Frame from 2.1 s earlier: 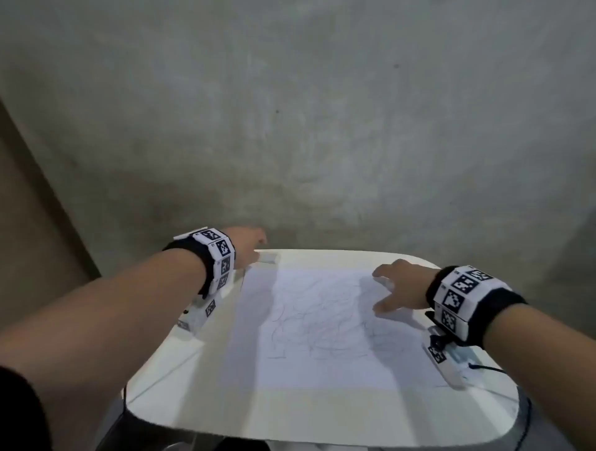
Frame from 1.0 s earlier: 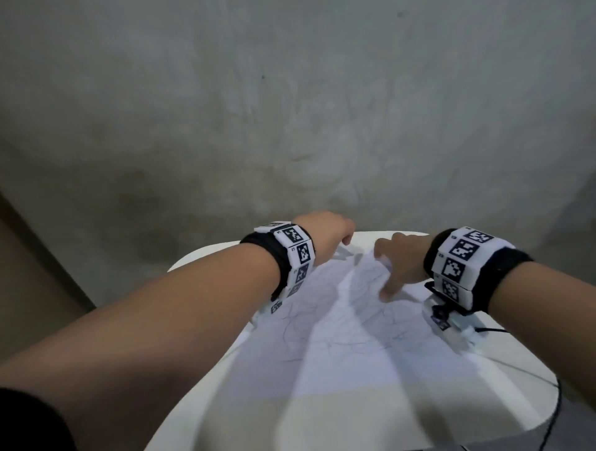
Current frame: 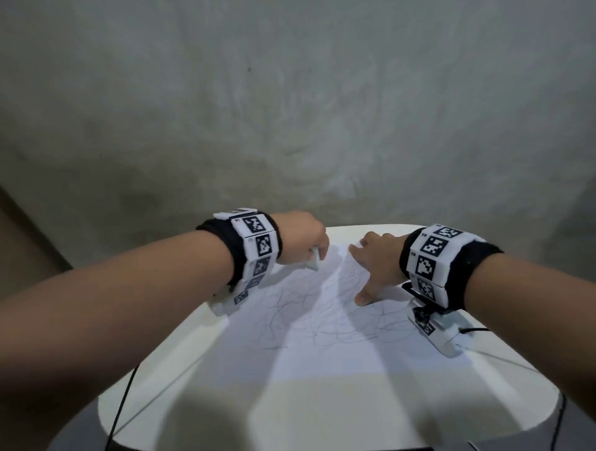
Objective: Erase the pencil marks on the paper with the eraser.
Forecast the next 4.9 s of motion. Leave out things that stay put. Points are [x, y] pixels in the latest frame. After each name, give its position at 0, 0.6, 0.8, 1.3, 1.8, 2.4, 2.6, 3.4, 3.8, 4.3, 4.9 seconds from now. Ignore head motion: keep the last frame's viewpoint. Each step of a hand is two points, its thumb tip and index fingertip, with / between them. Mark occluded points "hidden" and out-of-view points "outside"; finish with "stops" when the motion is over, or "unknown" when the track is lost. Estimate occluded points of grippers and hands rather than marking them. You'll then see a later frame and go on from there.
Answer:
small white eraser: [314, 259] [315, 257] [312, 252] [322, 243] [315, 251] [293, 254] [307, 246] [263, 258] [258, 263] [278, 258] [275, 267]
left hand: [311, 249]/[323, 254] [308, 254]/[318, 257] [308, 241]/[320, 247] [314, 238]/[328, 242] [312, 247]/[322, 247] [286, 246]/[299, 252] [300, 239]/[313, 244] [266, 239]/[278, 249] [262, 245]/[275, 255] [275, 245]/[291, 252] [275, 268]/[282, 266]

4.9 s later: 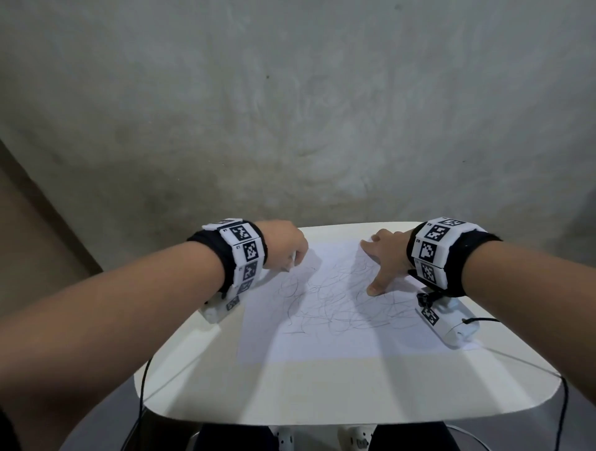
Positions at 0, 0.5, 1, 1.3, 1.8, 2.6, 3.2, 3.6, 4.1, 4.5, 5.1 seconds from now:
small white eraser: [291, 261] [262, 266] [276, 263] [269, 267] [256, 280] [290, 271] [312, 255] [307, 255] [289, 270] [279, 280] [312, 273]
left hand: [290, 261]/[296, 260] [264, 265]/[270, 266] [276, 263]/[280, 262] [267, 267]/[272, 269] [256, 282]/[260, 282] [287, 266]/[295, 268] [308, 254]/[316, 255] [304, 255]/[313, 256] [285, 273]/[291, 273] [275, 284]/[282, 285] [308, 270]/[316, 272]

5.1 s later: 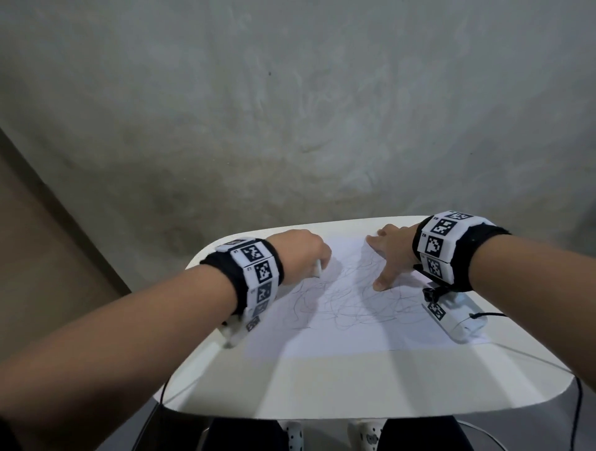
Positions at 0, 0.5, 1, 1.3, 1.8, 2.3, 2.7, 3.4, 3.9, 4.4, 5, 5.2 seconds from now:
small white eraser: [318, 269] [310, 276] [290, 294] [296, 296] [287, 302] [291, 310] [277, 322] [273, 289] [288, 284] [272, 300] [287, 295] [261, 313]
left hand: [313, 266]/[321, 267] [305, 278]/[312, 279] [285, 293]/[293, 296] [292, 298]/[298, 300] [287, 303]/[293, 304] [291, 312]/[295, 310] [275, 324]/[282, 324] [264, 283]/[278, 289] [288, 286]/[292, 285] [270, 303]/[275, 305] [287, 294]/[290, 294] [251, 302]/[264, 314]

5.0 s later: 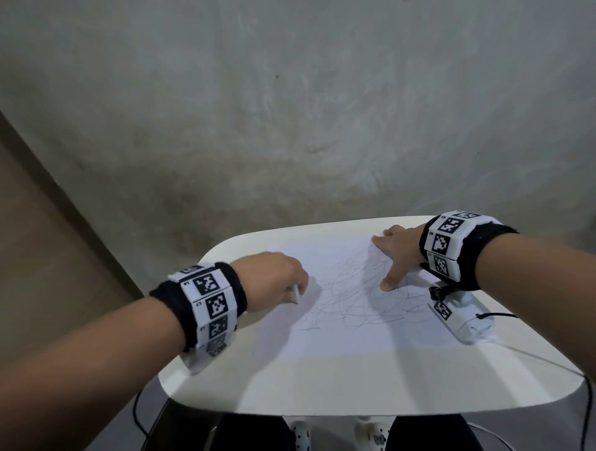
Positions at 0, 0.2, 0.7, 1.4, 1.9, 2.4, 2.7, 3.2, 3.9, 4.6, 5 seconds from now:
small white eraser: [295, 294] [269, 311] [301, 320] [305, 333] [347, 295] [333, 304] [334, 293] [333, 284] [312, 302] [311, 292] [317, 286]
left hand: [295, 293]/[298, 293] [260, 300]/[272, 313] [301, 318]/[307, 319] [302, 330]/[310, 333] [346, 298]/[353, 294] [332, 307]/[338, 304] [332, 298]/[339, 295] [333, 287]/[339, 283] [312, 306]/[317, 304] [304, 294]/[313, 298] [313, 290]/[321, 289]

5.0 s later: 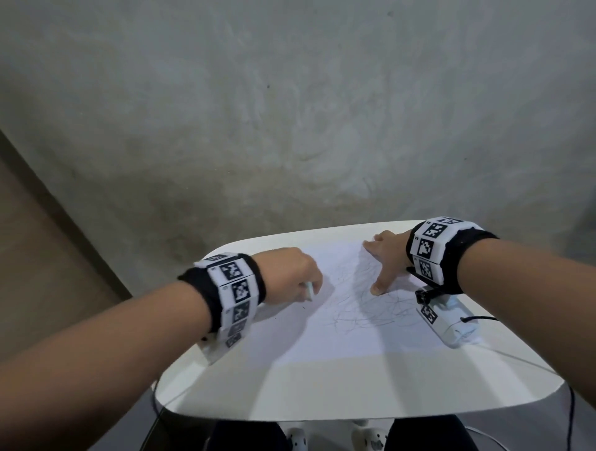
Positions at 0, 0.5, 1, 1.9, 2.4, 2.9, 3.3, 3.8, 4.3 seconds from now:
small white eraser: [309, 291] [291, 305] [275, 309] [298, 265] [323, 229] hidden hidden hidden [335, 252]
left hand: [305, 295]/[314, 294] [285, 308]/[294, 311] [271, 306]/[279, 312] [301, 270]/[307, 267] [324, 228]/[321, 221] [324, 314]/[310, 247] stops
right hand: [370, 291]/[370, 244] [371, 290]/[370, 245] [370, 290]/[370, 244] [370, 295]/[371, 249] [323, 236]/[326, 235] [327, 261]/[332, 256] [316, 265]/[318, 258] [323, 265]/[329, 258] [338, 253]/[336, 256]

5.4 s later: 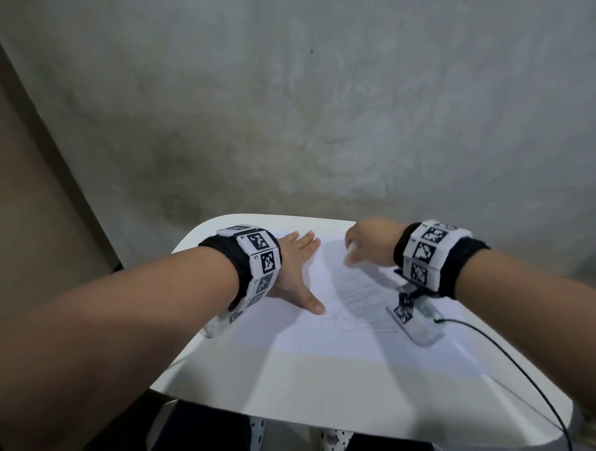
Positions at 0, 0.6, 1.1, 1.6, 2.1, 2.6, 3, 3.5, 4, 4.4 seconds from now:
small white eraser: [352, 251] [365, 247] [348, 268] [342, 281] [340, 278] [339, 276] [338, 273] [322, 304] hidden hidden
left hand: [322, 312]/[316, 237] [321, 312]/[315, 237] [321, 311]/[317, 237] [322, 311]/[316, 237] [322, 310]/[316, 236] [321, 310]/[318, 237] [322, 309]/[318, 237] [304, 336]/[331, 253] stops
right hand: [350, 262]/[353, 258] [365, 242]/[372, 244] [350, 262]/[356, 263] [349, 273]/[353, 274] [337, 276]/[339, 274] [336, 272]/[337, 262] [339, 272]/[344, 271] [330, 298]/[334, 294] [327, 293]/[328, 289] [320, 288]/[317, 280]

